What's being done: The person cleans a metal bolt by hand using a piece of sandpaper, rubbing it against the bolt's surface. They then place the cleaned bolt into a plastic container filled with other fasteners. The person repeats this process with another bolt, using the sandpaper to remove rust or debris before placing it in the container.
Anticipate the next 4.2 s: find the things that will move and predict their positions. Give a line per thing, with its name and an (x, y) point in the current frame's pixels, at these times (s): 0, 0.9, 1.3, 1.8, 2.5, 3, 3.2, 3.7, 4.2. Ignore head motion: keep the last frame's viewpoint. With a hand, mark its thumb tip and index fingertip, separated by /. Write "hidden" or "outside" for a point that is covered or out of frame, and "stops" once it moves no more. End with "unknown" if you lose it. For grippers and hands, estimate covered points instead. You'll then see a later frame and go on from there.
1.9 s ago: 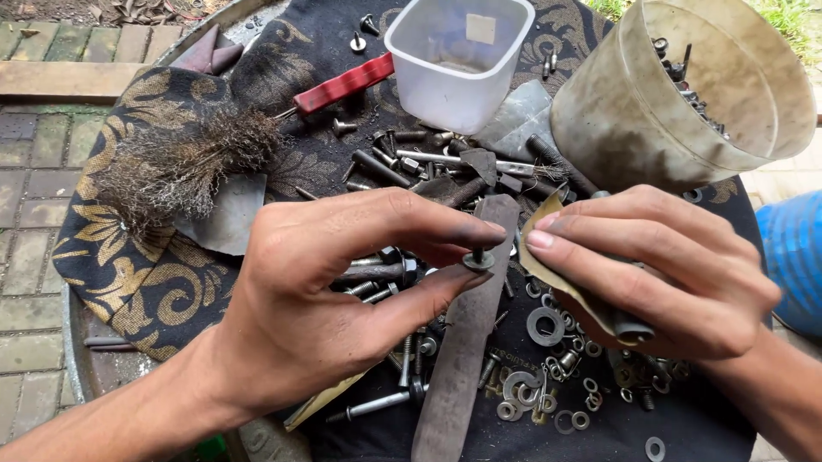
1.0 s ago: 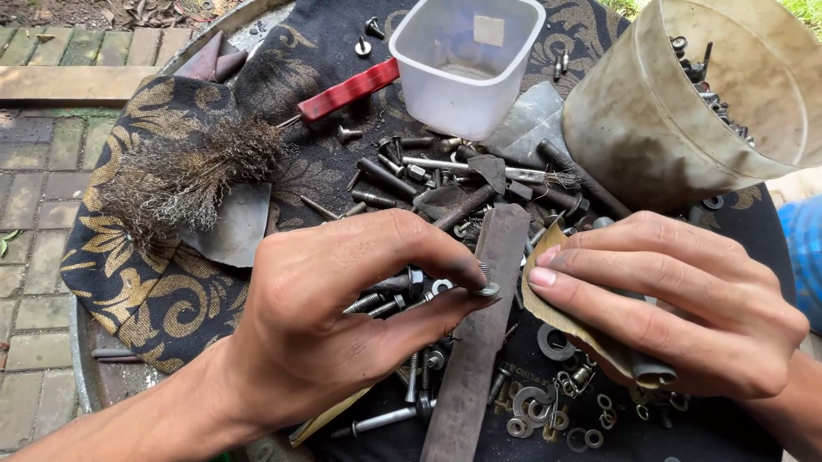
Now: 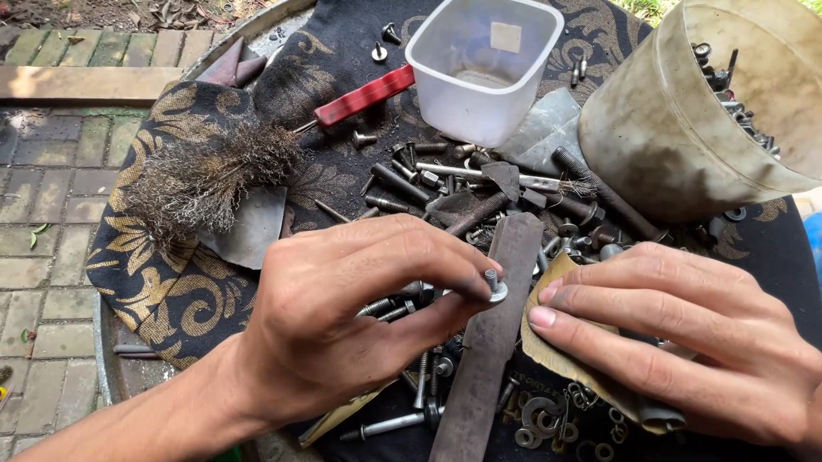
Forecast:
small round-head silver screw: (496, 289) (507, 317) (490, 323) (490, 315) (486, 318) hidden hidden hidden hidden
curled piece of sandpaper: (584, 349) (590, 328) (562, 299) (543, 286) (539, 296) (548, 288) (553, 298) (555, 286) (581, 259)
left hand: (490, 294)/(487, 293) (499, 322)/(508, 314) (484, 313)/(492, 309) (483, 310)/(478, 305) (470, 302)/(473, 308) (455, 295)/(474, 308) (462, 295)/(472, 311) (460, 313)/(465, 320) (477, 298)/(466, 322)
right hand: (603, 384)/(531, 315) (593, 355)/(534, 301) (548, 323)/(516, 293) (532, 363)/(498, 338) (522, 379)/(489, 360) (517, 368)/(489, 350) (525, 374)/(492, 364) (527, 374)/(487, 362) (528, 331)/(501, 328)

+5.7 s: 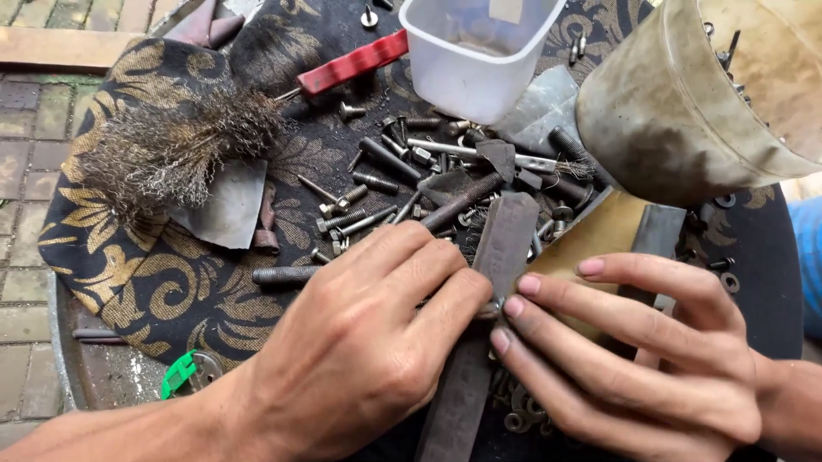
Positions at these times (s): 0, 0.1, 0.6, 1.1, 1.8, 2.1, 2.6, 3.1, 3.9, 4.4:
small round-head silver screw: (496, 307) (496, 295) (499, 305) (511, 306) (514, 302) (514, 298) (523, 303) (520, 306) (493, 312) (496, 315)
curled piece of sandpaper: (597, 263) (602, 240) (590, 257) (604, 274) (611, 274) (634, 237) (645, 248) (625, 239) (560, 272) (564, 268)
left hand: (482, 290)/(456, 319) (474, 283)/(459, 313) (481, 289)/(464, 309) (496, 302)/(470, 312) (502, 298)/(475, 317) (502, 296)/(470, 314) (511, 292)/(474, 323) (510, 304)/(489, 297) (483, 310)/(473, 304) (482, 314)/(478, 309)
right hand: (547, 341)/(502, 342) (537, 307)/(502, 316) (536, 358)/(494, 338) (532, 354)/(497, 366) (536, 364)/(499, 366) (556, 331)/(518, 322) (545, 353)/(515, 341) (561, 355)/(516, 335) (536, 369)/(496, 348) (522, 359)/(499, 342)

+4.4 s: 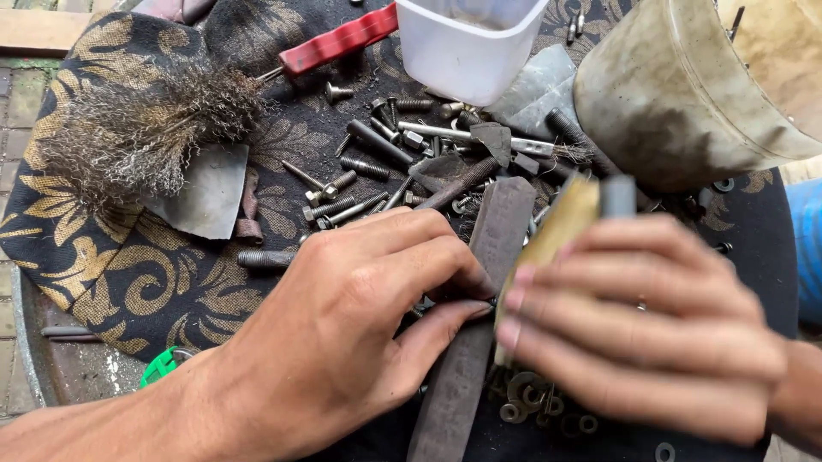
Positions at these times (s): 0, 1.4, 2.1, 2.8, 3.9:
small round-head silver screw: (493, 304) hidden (488, 325) stops
curled piece of sandpaper: (565, 254) (565, 261) (565, 276) (571, 272) (568, 265)
left hand: (478, 303)/(474, 298) (481, 306)/(475, 300) (465, 295)/(477, 328) (474, 324)/(473, 320) (475, 324)/(481, 321)
right hand: (521, 350)/(496, 333) (525, 361)/(496, 343) (519, 370)/(491, 364) (528, 383)/(485, 367) (539, 379)/(487, 364)

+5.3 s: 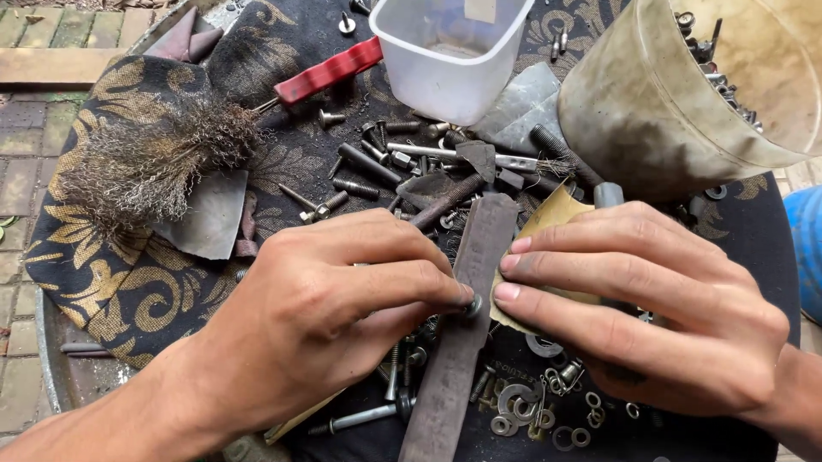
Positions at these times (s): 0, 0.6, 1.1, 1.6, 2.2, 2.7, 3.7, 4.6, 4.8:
small round-head silver screw: (471, 305) (458, 292) (461, 277) (457, 270) (457, 282) (463, 277) (467, 278) (461, 300) (462, 334)
curled piece of sandpaper: (559, 263) (549, 280) (553, 281) (553, 274) (556, 266) (552, 271) (554, 280) (631, 225) (694, 201)
left hand: (443, 290)/(467, 297) (447, 292)/(448, 284) (445, 280)/(439, 274) (455, 281)/(421, 281) (450, 275)/(454, 268) (454, 282)/(461, 256) (452, 274)/(470, 238) (447, 308)/(450, 299) (460, 353)/(444, 343)
right hand: (559, 325)/(497, 293) (534, 296)/(511, 270) (535, 294)/(503, 271) (549, 310)/(503, 277) (556, 320)/(497, 285) (539, 314)/(497, 289) (540, 321)/(499, 290) (559, 212)/(572, 197) (611, 190)/(629, 171)

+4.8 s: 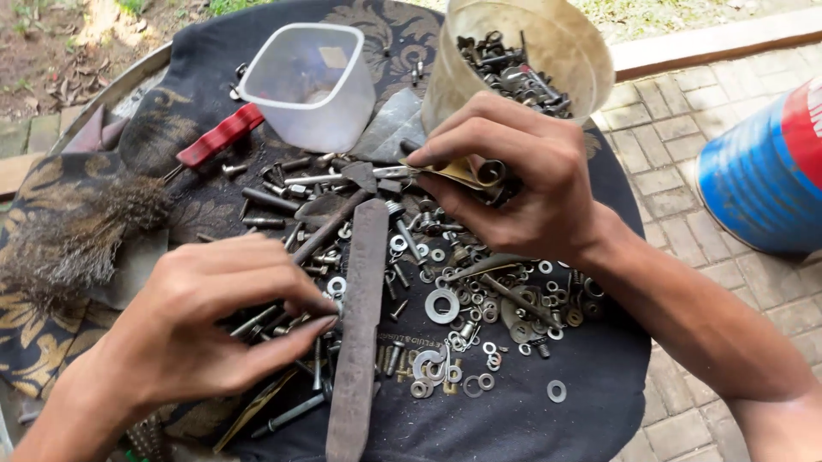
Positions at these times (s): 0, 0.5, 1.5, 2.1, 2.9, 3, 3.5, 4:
curled piece of sandpaper: (467, 172) (468, 182) (556, 198) (563, 208) (544, 223) (558, 213) (608, 201) (645, 178)
left hand: (336, 325)/(323, 321) (384, 325)/(376, 291) (414, 286)/(410, 268) (409, 285)/(409, 270) (414, 291)/(408, 276) stops
right hand: (415, 177)/(415, 162) (414, 190)/(419, 178) (500, 201)/(512, 176) (518, 197)/(525, 187) (499, 221)/(504, 205) (511, 209)/(520, 191) (566, 167)/(571, 156) (609, 146)/(601, 144)

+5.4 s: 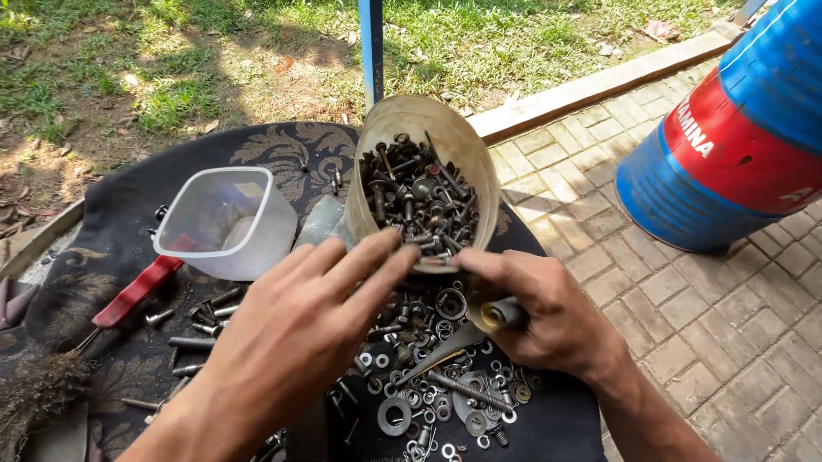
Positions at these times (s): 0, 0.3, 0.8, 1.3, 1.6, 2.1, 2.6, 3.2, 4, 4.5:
curled piece of sandpaper: (496, 312) (505, 349) (512, 354) (513, 353) (515, 355) (515, 362) stops
dirty beige plastic tub of fasteners: (421, 190) (430, 217) (429, 225) (429, 225) (429, 227) (417, 240) stops
left hand: (371, 300)/(412, 245) (393, 315)/(403, 305) (427, 330)/(405, 340) (430, 328)/(415, 318) (441, 342)/(422, 280) (445, 345)/(391, 261) (442, 350)/(389, 256) (443, 351)/(399, 239) (428, 352)/(393, 269) (429, 351)/(394, 261)
right hand: (476, 302)/(456, 266) (478, 334)/(449, 310) (479, 336)/(451, 314) (481, 335)/(451, 314) (484, 337)/(454, 316) (487, 343)/(452, 324) (488, 350)/(452, 328) (486, 348)/(452, 329) stops

